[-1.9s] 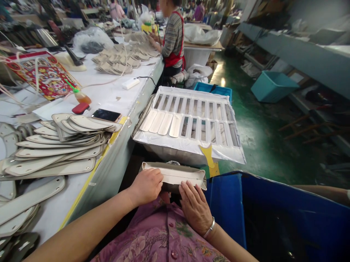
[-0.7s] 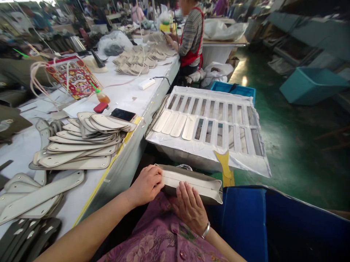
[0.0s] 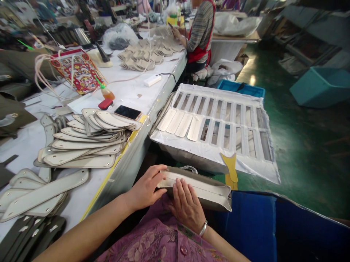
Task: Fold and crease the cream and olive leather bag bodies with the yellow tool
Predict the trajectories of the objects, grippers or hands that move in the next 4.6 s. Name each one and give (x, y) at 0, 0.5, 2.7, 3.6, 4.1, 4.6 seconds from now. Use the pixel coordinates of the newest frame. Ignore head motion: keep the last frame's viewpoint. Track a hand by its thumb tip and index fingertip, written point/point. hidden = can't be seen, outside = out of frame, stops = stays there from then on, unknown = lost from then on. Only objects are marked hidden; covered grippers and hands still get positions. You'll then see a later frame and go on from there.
yellow forked creasing tool: (231, 167) (231, 167) (231, 167) (231, 167) (233, 170) (238, 159)
left hand: (165, 187)/(166, 182) (160, 182)/(160, 186) (177, 200)/(192, 174) (165, 187)/(163, 166) (215, 214)/(222, 186) (218, 214)/(225, 186)
right hand: (169, 204)/(173, 186) (164, 204)/(169, 183) (191, 190)/(185, 203) (221, 204)/(211, 215) (250, 187)/(251, 184) (245, 161)/(245, 165)

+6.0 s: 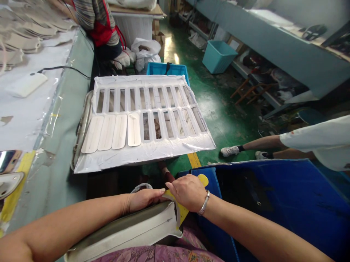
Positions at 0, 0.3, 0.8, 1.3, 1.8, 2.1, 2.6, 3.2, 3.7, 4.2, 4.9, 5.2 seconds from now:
cream and olive leather bag body: (126, 231) (126, 234) (126, 237) (126, 233) (126, 238) (127, 238) (127, 243) (128, 239) (129, 243) (127, 248) (129, 245) (127, 247)
yellow forked creasing tool: (186, 199) (183, 197) (185, 199) (184, 199) (186, 205) (188, 204) (199, 190) (205, 192) (199, 226) (196, 226) (193, 219) (191, 223)
left hand: (166, 188)/(177, 203) (163, 191)/(173, 206) (163, 197)/(164, 211) (163, 196)/(166, 211) (164, 204)/(174, 204) (168, 210)/(177, 202) (171, 208)/(175, 202) (184, 249)/(174, 196) (174, 232)/(173, 197) (169, 239)/(178, 202) (171, 236)/(175, 199) (167, 238)/(179, 198)
right hand: (166, 185)/(174, 192) (164, 186)/(173, 193) (164, 190)/(174, 196) (164, 191)/(173, 196) (164, 194)/(174, 201) (168, 192)/(179, 198) (184, 170)/(188, 200) (203, 183)/(202, 199) (195, 239)/(197, 233) (187, 233)/(187, 231) (189, 238)/(190, 239) (186, 235)/(189, 235)

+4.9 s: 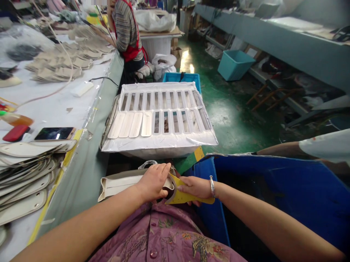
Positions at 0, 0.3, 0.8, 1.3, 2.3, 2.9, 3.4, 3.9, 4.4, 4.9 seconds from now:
cream and olive leather bag body: (136, 186) (135, 186) (135, 182) (135, 181) (135, 178) (134, 180) (134, 185) (134, 183) (133, 185) (134, 182)
yellow forked creasing tool: (187, 193) (185, 193) (182, 194) (178, 190) (175, 190) (173, 183) (198, 174) (183, 173) (189, 172) (176, 164)
left hand: (165, 190)/(171, 166) (163, 191)/(174, 163) (159, 192)/(174, 164) (157, 191)/(175, 164) (161, 197)/(173, 164) (165, 194)/(170, 165) (170, 197)/(167, 167) (168, 188)/(166, 165) (168, 195)/(163, 166) (168, 192)/(163, 167)
right hand: (177, 188)/(179, 193) (176, 187)/(178, 190) (174, 184)/(176, 190) (174, 184)/(173, 188) (173, 184)/(172, 188) (169, 176)/(170, 183) (191, 170)/(188, 168) (174, 168)/(170, 165) (179, 164)/(177, 163) (167, 162)/(168, 161)

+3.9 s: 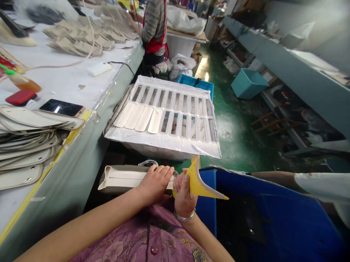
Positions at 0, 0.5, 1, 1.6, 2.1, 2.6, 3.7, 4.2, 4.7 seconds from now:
yellow forked creasing tool: (195, 183) (203, 185) (188, 171) (193, 157) (191, 154) (179, 158) (112, 157) (111, 158) (116, 160)
left hand: (171, 193)/(174, 169) (170, 199)/(171, 169) (171, 197)/(170, 170) (173, 197)/(174, 171) (173, 199)/(174, 172) (172, 207)/(171, 174) (82, 168)/(113, 165) unknown
right hand: (186, 176)/(182, 171) (195, 173)/(191, 171) (182, 168)/(179, 166) (186, 150)/(183, 151) (186, 147)/(184, 148) (177, 151)/(170, 157) (96, 156)/(113, 157) (90, 166)/(108, 160) (95, 164)/(112, 161)

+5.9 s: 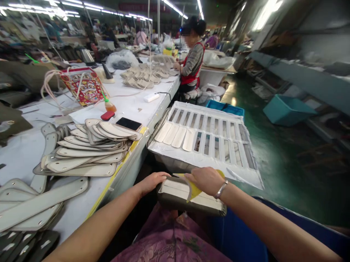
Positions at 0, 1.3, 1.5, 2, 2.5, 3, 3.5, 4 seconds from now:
cream and olive leather bag body: (191, 197) (188, 195) (189, 198) (190, 199) (190, 200) (191, 191) (196, 187) (197, 192)
yellow forked creasing tool: (198, 182) (160, 158) (163, 155) (181, 237) (154, 221) (160, 209) (167, 200) (167, 206)
left hand: (168, 178)/(173, 177) (161, 176)/(164, 179) (161, 176)/(163, 178) (157, 175)/(167, 176) (148, 174)/(164, 174) (153, 174)/(166, 173) (162, 170)/(168, 170) (165, 174)/(170, 173)
right hand: (185, 176)/(194, 181) (153, 159)/(153, 155) (156, 155)/(155, 154) (175, 226)/(170, 233) (153, 208)/(146, 218) (158, 200)/(150, 215) (162, 197)/(155, 212) (165, 199)/(158, 215)

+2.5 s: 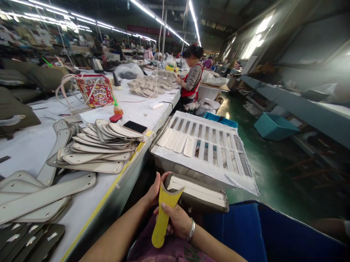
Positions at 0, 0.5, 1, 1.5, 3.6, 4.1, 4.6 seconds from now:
cream and olive leather bag body: (197, 195) (198, 187) (201, 184) (203, 188) (210, 192) (199, 193) (198, 188)
yellow forked creasing tool: (164, 214) (169, 203) (175, 196) (176, 201) (180, 202) (203, 187) (178, 164)
left hand: (159, 171)/(172, 172) (162, 171)/(173, 171) (170, 168)/(175, 169) (174, 171)/(176, 171) (188, 168)/(185, 176) (169, 178)/(173, 172) (169, 179)/(172, 171)
right hand: (164, 201)/(155, 212) (168, 194)/(159, 209) (172, 192)/(163, 207) (175, 193)/(167, 209) (177, 193)/(170, 204) (199, 181)/(191, 178) (171, 163)/(166, 165)

